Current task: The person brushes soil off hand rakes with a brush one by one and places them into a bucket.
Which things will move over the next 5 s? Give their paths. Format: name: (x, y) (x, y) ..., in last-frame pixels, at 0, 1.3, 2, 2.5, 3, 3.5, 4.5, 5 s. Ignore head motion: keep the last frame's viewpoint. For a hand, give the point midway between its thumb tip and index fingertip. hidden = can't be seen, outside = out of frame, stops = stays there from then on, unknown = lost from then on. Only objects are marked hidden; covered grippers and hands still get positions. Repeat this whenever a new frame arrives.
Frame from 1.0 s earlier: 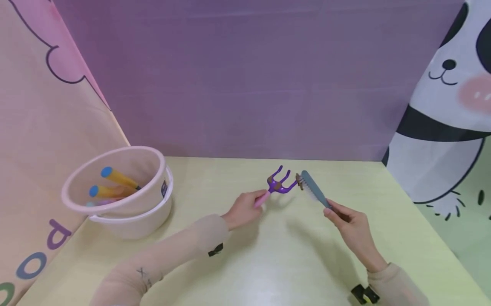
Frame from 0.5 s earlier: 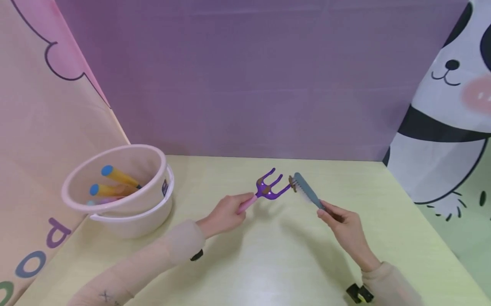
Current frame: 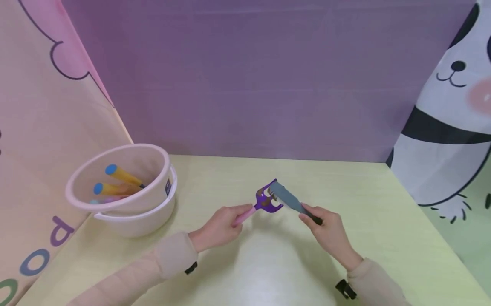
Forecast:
purple hand rake with pink handle: (255, 207) (253, 204) (253, 201) (253, 201) (253, 202) (254, 203) (238, 185) (229, 177)
left hand: (249, 215) (245, 212) (246, 210) (246, 209) (246, 210) (247, 211) (234, 193) (225, 183)

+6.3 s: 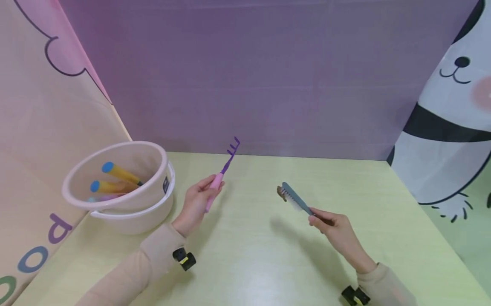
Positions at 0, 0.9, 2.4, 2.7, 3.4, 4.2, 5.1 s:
purple hand rake with pink handle: (222, 173) (228, 189) (140, 172) (138, 173) stops
gray-blue cleaning brush: (303, 206) (303, 207) (305, 206) (305, 207) (305, 207) (312, 207) (316, 199)
left hand: (218, 181) (221, 196) (136, 164) (144, 176) (156, 140) (231, 208) (232, 223)
right hand: (310, 212) (309, 212) (313, 213) (313, 214) (313, 214) (319, 215) (323, 207)

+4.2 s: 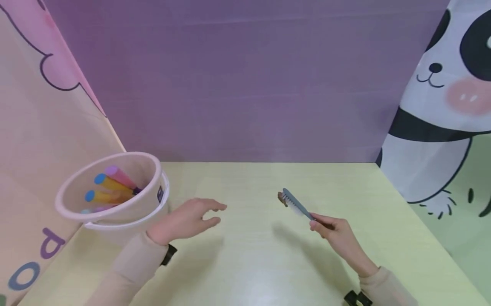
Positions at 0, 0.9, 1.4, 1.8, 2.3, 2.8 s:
left hand: (224, 214) (226, 229) stops
right hand: (311, 217) (315, 210) (310, 208) (308, 211) (308, 216) (309, 218)

